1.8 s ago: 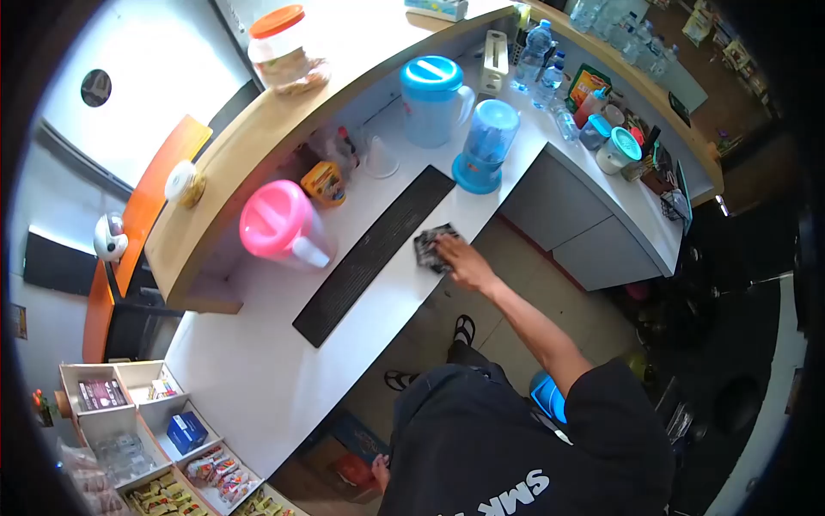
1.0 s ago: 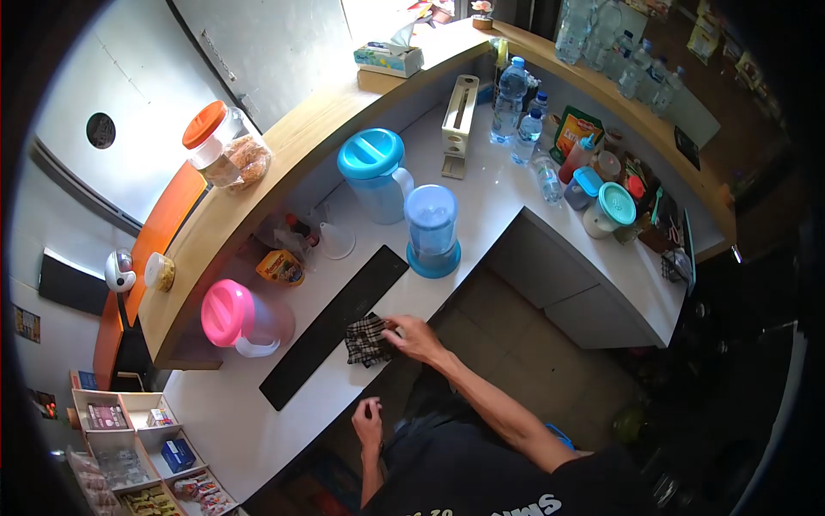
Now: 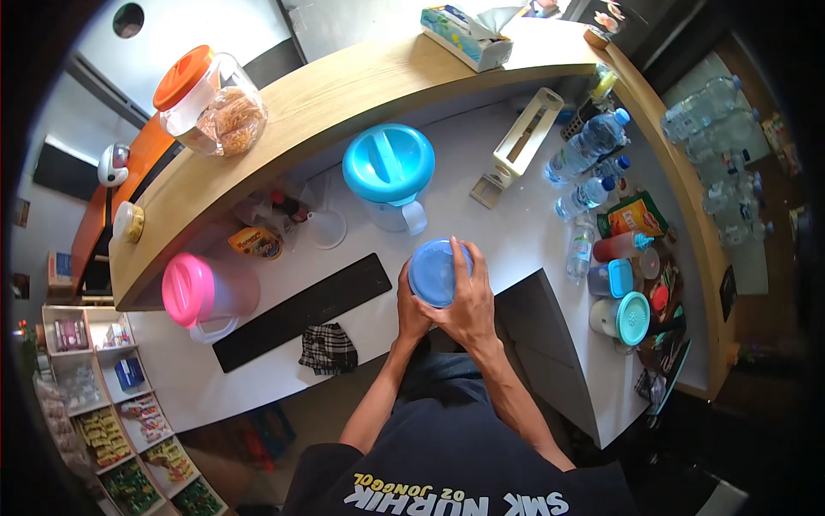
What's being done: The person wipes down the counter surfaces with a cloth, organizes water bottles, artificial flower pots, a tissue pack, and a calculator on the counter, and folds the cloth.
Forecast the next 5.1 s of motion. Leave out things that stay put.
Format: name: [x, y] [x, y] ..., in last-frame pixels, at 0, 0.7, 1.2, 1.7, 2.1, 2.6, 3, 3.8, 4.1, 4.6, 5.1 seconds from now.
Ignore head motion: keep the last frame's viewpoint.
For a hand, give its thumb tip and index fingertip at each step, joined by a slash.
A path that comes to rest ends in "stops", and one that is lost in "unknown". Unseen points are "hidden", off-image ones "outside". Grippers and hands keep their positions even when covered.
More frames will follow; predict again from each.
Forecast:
translucent blue cutlery holder cover: [438, 272] [441, 266] [452, 258] [529, 222] [518, 233] stops
metal spoon: hidden hidden hidden hidden hidden hidden hidden [467, 261] [442, 271] hidden hidden
left hand: [448, 298]/[416, 264] [452, 289]/[418, 263] [466, 283]/[423, 261] [472, 289]/[419, 263] [464, 296]/[417, 279] [454, 296]/[415, 277] [444, 293]/[415, 270] stops
right hand: [419, 298]/[456, 238] [439, 297]/[454, 231] [444, 289]/[467, 223] [524, 232]/[565, 187] [507, 249]/[534, 203] [490, 251]/[490, 232] [459, 263]/[461, 256] [473, 259]/[478, 254] [448, 266]/[450, 263] [458, 261]/[459, 257] [479, 261]/[484, 259]

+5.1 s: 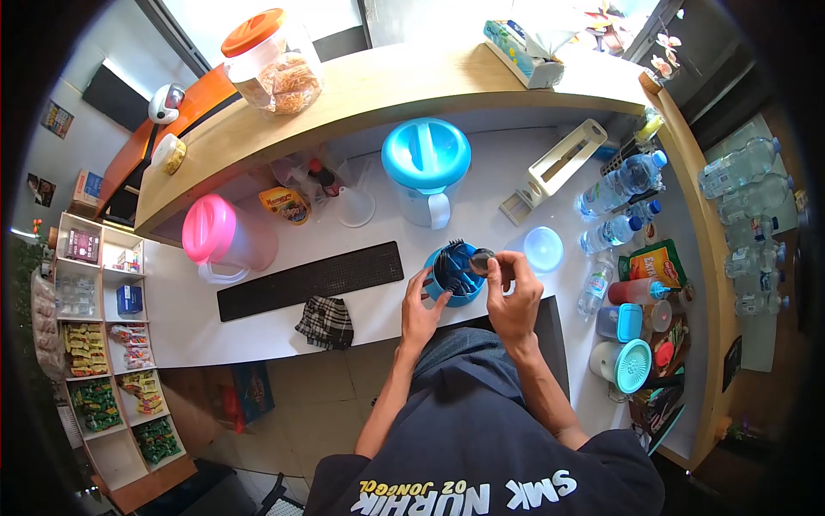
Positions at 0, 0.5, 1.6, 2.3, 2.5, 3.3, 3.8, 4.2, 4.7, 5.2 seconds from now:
metal spoon: [478, 263] [455, 264] hidden hidden hidden hidden hidden hidden hidden hidden
metal spoon: hidden hidden [480, 251] [490, 250] [517, 285] [453, 270] hidden hidden hidden hidden
metal spoon: hidden hidden hidden hidden hidden hidden hidden [487, 255] [452, 261] hidden
right hand: [491, 261]/[496, 261] [464, 259]/[465, 258] [488, 255]/[489, 252] [523, 269]/[525, 254] [535, 269]/[537, 257] [460, 273]/[460, 266] [456, 270]/[454, 260] [497, 262]/[503, 250] [456, 270]/[455, 262] [490, 256]/[495, 249]

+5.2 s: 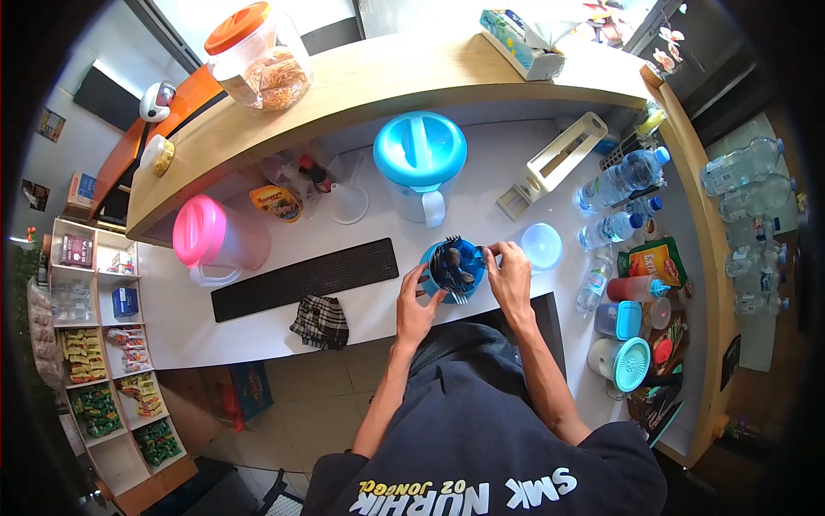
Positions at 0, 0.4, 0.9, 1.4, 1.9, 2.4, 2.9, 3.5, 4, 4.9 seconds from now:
metal spoon: [481, 253] [499, 262] [453, 265] hidden hidden hidden hidden hidden hidden hidden
metal spoon: hidden hidden hidden hidden hidden [505, 242] [454, 259] hidden hidden hidden
right hand: [487, 254]/[492, 247] [529, 254]/[531, 251] [466, 273]/[467, 271] [466, 252]/[460, 243] [463, 254]/[461, 245] [515, 245]/[520, 223] [470, 272]/[466, 257] [469, 293]/[466, 284] [512, 242]/[514, 237] [487, 275]/[483, 267]

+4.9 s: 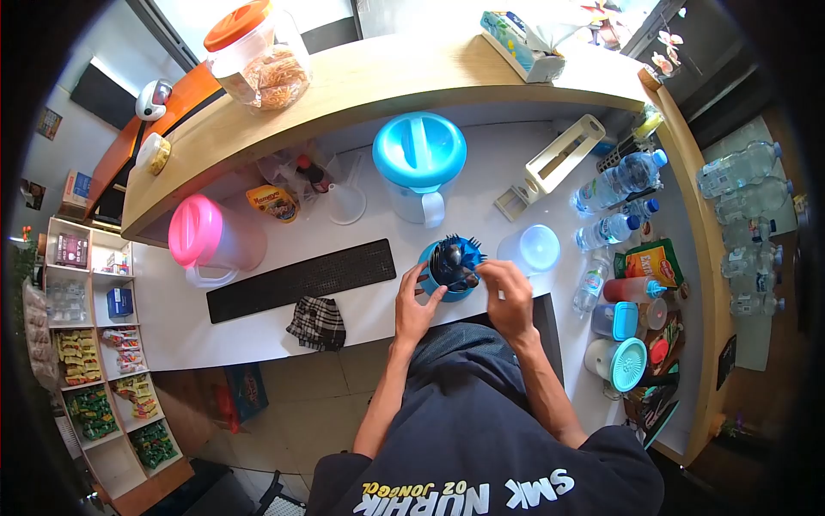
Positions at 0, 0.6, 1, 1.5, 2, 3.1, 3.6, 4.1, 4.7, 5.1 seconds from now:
left hand: [446, 288]/[425, 261] [446, 288]/[425, 261] [446, 289]/[424, 261] [446, 288]/[424, 261] [445, 289]/[424, 261] [446, 288]/[425, 260] [445, 288]/[425, 261] [442, 273]/[433, 245] [441, 282]/[436, 246] [429, 288]/[421, 261]
right hand: [487, 277]/[483, 269] [501, 252]/[503, 244] [447, 278]/[448, 269] [523, 252]/[526, 247] [476, 254]/[478, 248] [548, 242]/[546, 240] [494, 255]/[500, 246] [464, 283]/[475, 264] [447, 279]/[449, 255] [461, 288]/[461, 268]

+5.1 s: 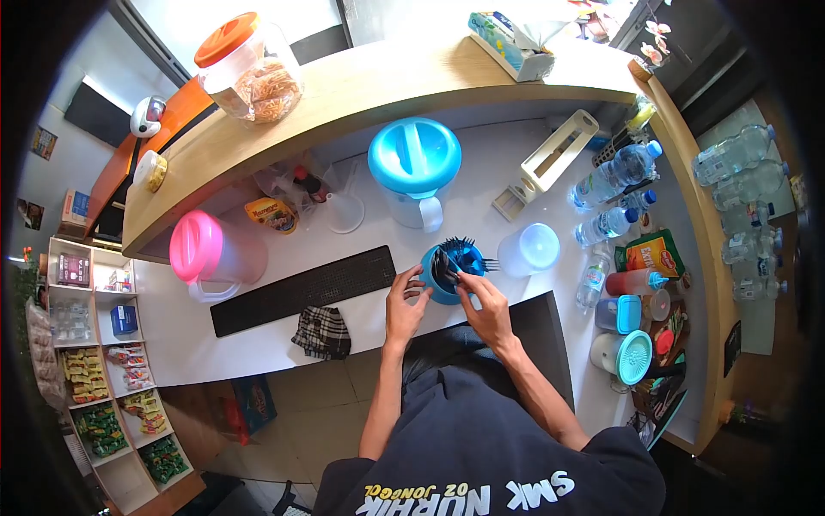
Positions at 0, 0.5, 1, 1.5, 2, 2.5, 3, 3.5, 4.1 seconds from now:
translucent blue cutlery holder cover: [530, 249] [530, 249] [526, 254] [525, 257] [536, 261] [518, 254] [494, 243] [483, 244] [471, 252]
left hand: [432, 292]/[421, 266] [469, 301]/[431, 246] [467, 297]/[438, 254] [439, 286]/[424, 255] [473, 298]/[429, 247] [471, 290]/[437, 243] [467, 291]/[438, 244] [471, 294]/[434, 241] [466, 299]/[431, 248]
right hand: [463, 290]/[462, 271] [515, 255]/[549, 228] [506, 262]/[540, 231] [504, 266]/[537, 234] [544, 257]/[568, 249] [526, 256]/[548, 234] [490, 249]/[523, 211] [468, 258]/[502, 208] [455, 282]/[472, 222]

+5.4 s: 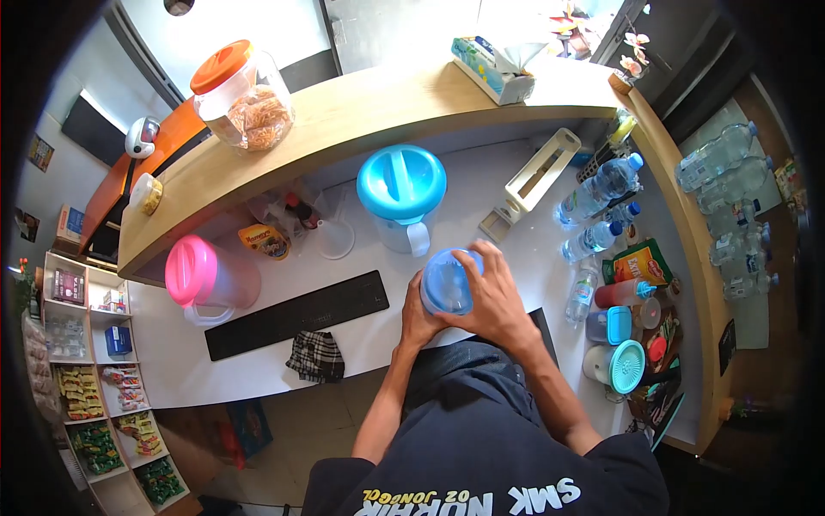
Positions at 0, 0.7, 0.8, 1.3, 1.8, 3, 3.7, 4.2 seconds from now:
translucent blue cutlery holder cover: [450, 281] [452, 280] [452, 282] [453, 283] [452, 288] [466, 184] [478, 175] [501, 163]
blue cutlery holder base: hidden hidden hidden hidden [435, 312] [467, 213] [473, 206] [505, 199]
left hand: [459, 313]/[426, 271] [460, 309]/[426, 274] [462, 314]/[427, 276] [459, 309]/[426, 275] [450, 326]/[422, 282] [481, 223]/[440, 204] [494, 226]/[453, 196] [483, 197]/[481, 182]
right hand: [443, 310]/[455, 244] [438, 308]/[463, 246] [449, 314]/[466, 242] [430, 306]/[480, 251] [449, 325]/[468, 273] [464, 221]/[487, 185] [468, 216]/[497, 184] [535, 147]/[548, 139]

